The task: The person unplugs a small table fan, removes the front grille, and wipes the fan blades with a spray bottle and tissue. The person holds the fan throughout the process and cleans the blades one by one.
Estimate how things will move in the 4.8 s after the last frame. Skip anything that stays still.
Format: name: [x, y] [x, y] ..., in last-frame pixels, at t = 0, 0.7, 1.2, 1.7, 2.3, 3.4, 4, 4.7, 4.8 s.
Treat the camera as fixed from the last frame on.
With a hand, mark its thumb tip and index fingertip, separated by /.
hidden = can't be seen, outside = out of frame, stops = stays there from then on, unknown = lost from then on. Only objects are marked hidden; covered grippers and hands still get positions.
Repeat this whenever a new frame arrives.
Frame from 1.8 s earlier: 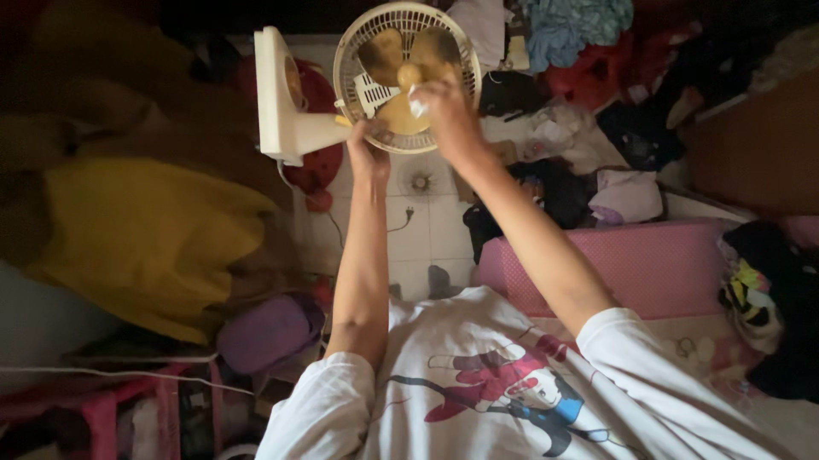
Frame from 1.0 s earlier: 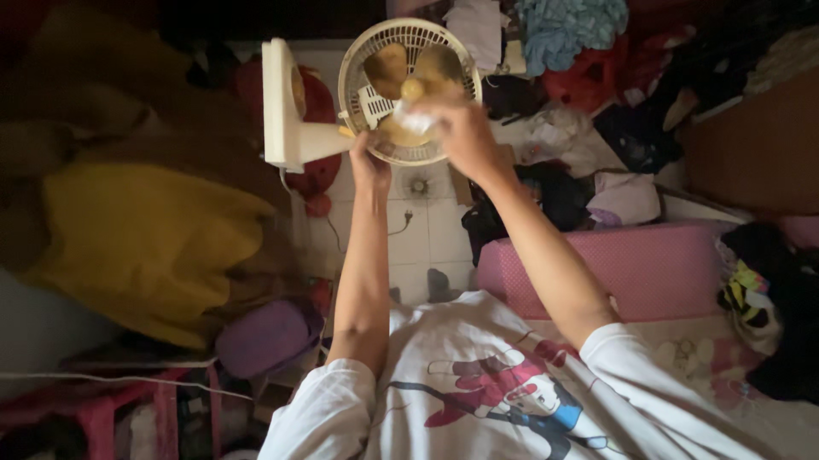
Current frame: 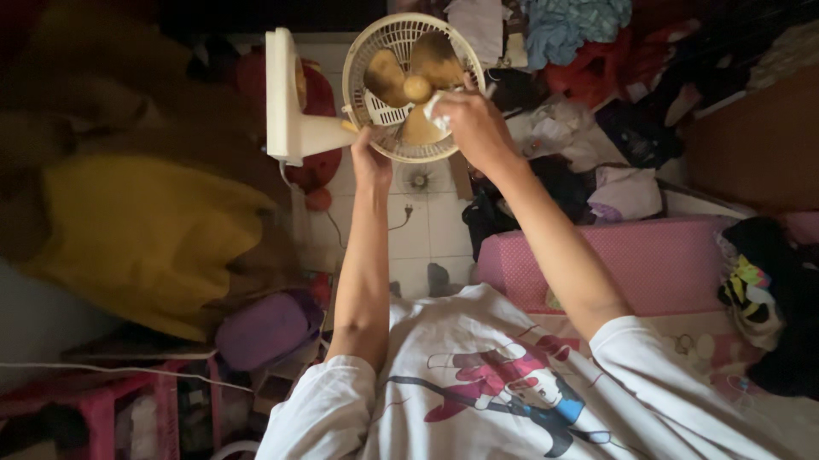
cream table fan with yellow blades: [381, 97] [385, 102] [379, 101] [381, 101] [372, 88] [365, 95] [367, 96] stops
crumpled white tissue: [438, 110] [414, 137] [435, 117] [416, 147] [438, 131] [492, 160] [434, 123] [499, 102] [479, 87]
left hand: [370, 131]/[373, 120] [377, 123]/[378, 114] [372, 125]/[371, 114] [374, 126]/[374, 114] [370, 115]/[370, 104] [362, 121]/[358, 108] [365, 121]/[362, 108] stops
right hand: [441, 122]/[429, 119] [421, 135]/[406, 136] [444, 118]/[424, 121] [429, 145]/[412, 150] [424, 134]/[426, 122] [483, 174]/[484, 171] [433, 125]/[430, 116] [483, 97]/[482, 83] [468, 88]/[469, 68]

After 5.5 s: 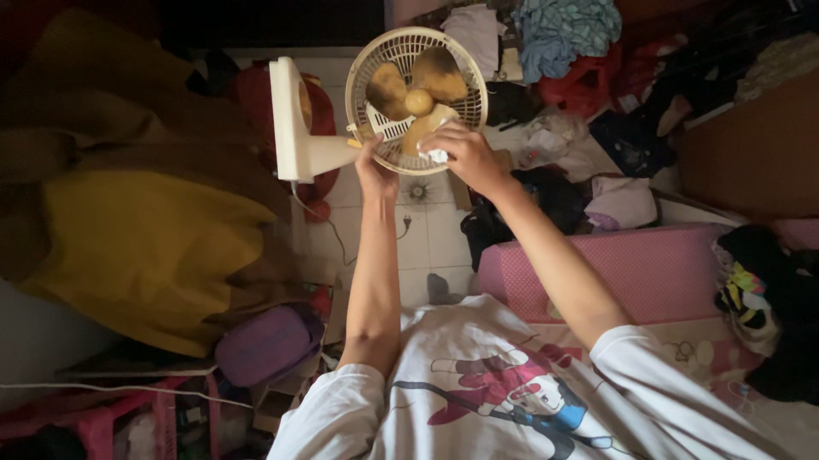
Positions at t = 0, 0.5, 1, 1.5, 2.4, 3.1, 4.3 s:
crumpled white tissue: [435, 149] [439, 133] [427, 105] [420, 147] [459, 118] [410, 150] [413, 162]
left hand: [378, 135]/[379, 125] [382, 134]/[384, 122] [386, 141]/[387, 128] [378, 152]/[382, 141] [376, 147]/[375, 141] [377, 150]/[378, 148] [373, 155]/[377, 150]
right hand: [434, 153]/[424, 146] [437, 136]/[431, 126] [418, 107]/[412, 96] [424, 146]/[403, 145] [452, 126]/[448, 109] [412, 150]/[401, 143] [413, 163]/[402, 159]

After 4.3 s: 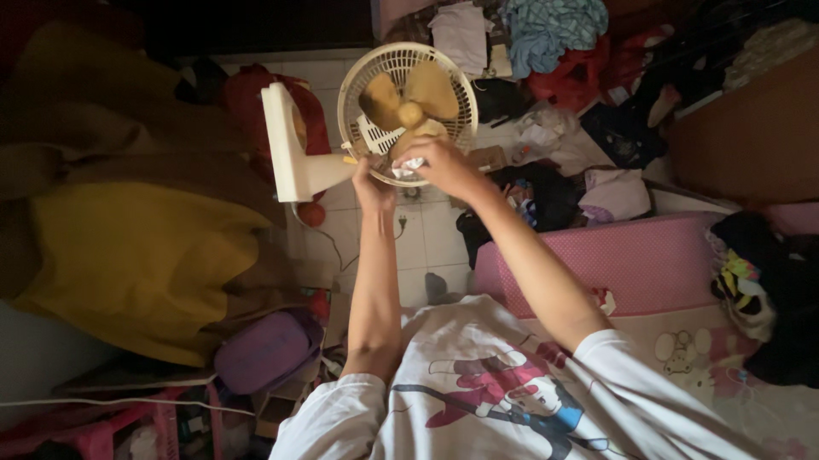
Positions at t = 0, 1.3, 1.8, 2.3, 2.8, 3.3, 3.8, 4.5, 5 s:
crumpled white tissue: [408, 166] [421, 159] [429, 124] [426, 141] [427, 140] [426, 134] [420, 156] [425, 131] [432, 152]
left hand: [368, 160]/[373, 155] [377, 156]/[376, 154] [371, 152]/[372, 138] [373, 155]/[373, 143] [373, 155]/[372, 141] [371, 155]/[367, 151] stops
right hand: [408, 167]/[398, 163] [426, 163]/[414, 156] [438, 161]/[417, 142] [428, 158]/[414, 158] [433, 168]/[421, 162] [426, 143]/[413, 126] [428, 178]/[414, 171] [435, 154]/[425, 133] [440, 169]/[432, 163]

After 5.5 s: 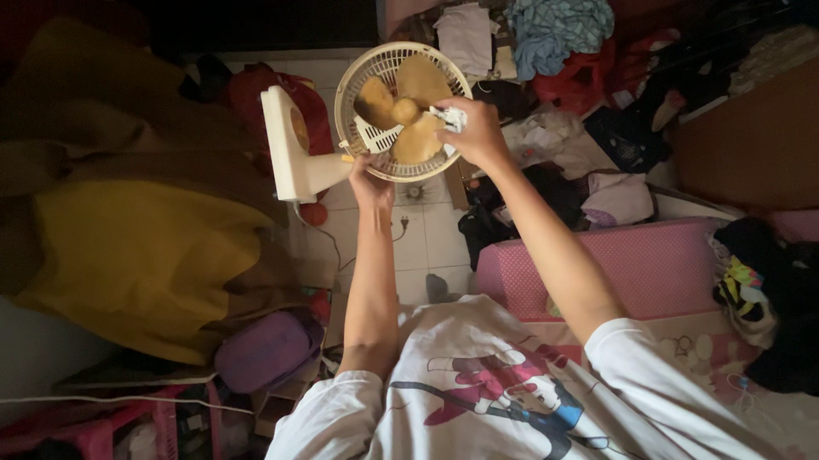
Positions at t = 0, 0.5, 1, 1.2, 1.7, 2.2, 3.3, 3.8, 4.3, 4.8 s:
cream table fan with yellow blades: [371, 123] [372, 126] [371, 124] [375, 126] [374, 127] [378, 126] [387, 127] [385, 126] [389, 129] [389, 132]
crumpled white tissue: [452, 124] [455, 122] [447, 113] [443, 129] [452, 137] [467, 130] [476, 124] [472, 126] [482, 119] [472, 87]
left hand: [371, 157]/[371, 143] [372, 159]/[372, 143] [373, 160]/[374, 146] [372, 158]/[373, 145] [374, 159]/[373, 146] [375, 160]/[377, 147] [380, 159]/[382, 150] [384, 160]/[385, 145] stops
right hand: [437, 135]/[439, 106] [438, 134]/[451, 118] [460, 121]/[449, 104] [441, 142]/[434, 129] [442, 130]/[457, 121] [458, 129]/[462, 119] [465, 122]/[472, 113] [463, 125]/[472, 114] [470, 118]/[478, 109] [461, 95]/[462, 78]

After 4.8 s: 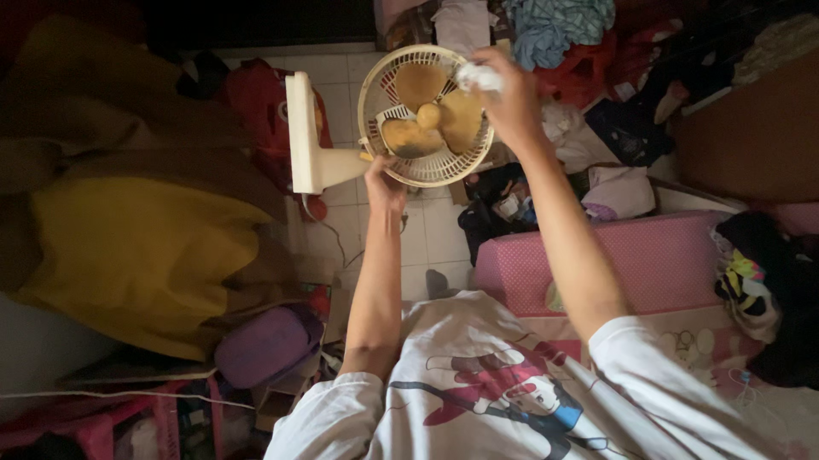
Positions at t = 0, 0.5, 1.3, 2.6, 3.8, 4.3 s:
crumpled white tissue: [479, 79] [447, 95] [496, 95] [483, 93] [464, 106] [436, 125]
right hand: [467, 88]/[469, 70] [444, 106]/[440, 84] [484, 97]/[489, 74] [477, 86]/[486, 78] [459, 106]/[465, 96] [446, 156]/[434, 127]

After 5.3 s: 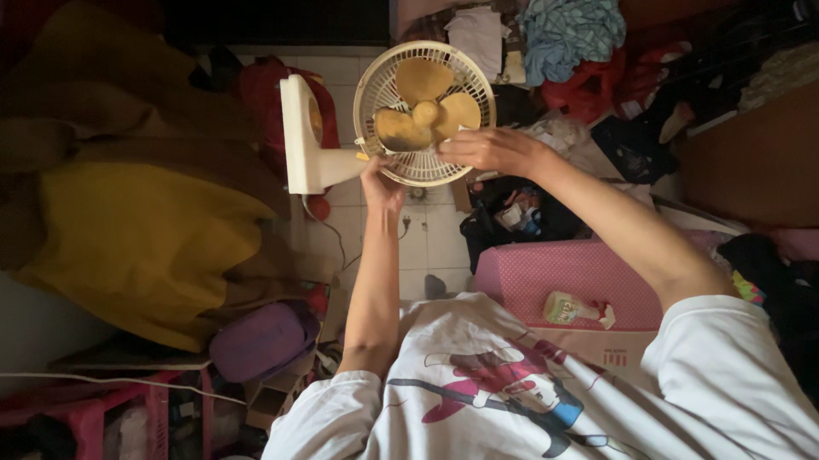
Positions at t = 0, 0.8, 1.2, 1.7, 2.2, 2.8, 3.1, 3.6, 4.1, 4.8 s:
crumpled white tissue: [454, 138] [491, 120] [446, 126] [444, 130] [462, 166] [441, 151] [464, 105] [469, 133] [472, 87] [423, 129]
right hand: [465, 157]/[438, 155] [471, 132]/[475, 115] [435, 130]/[444, 118] [439, 152]/[438, 128] [458, 166]/[451, 156] [455, 159]/[441, 151] [476, 125]/[468, 113] [480, 143]/[469, 134] [464, 94]/[459, 81] [438, 140]/[428, 127]

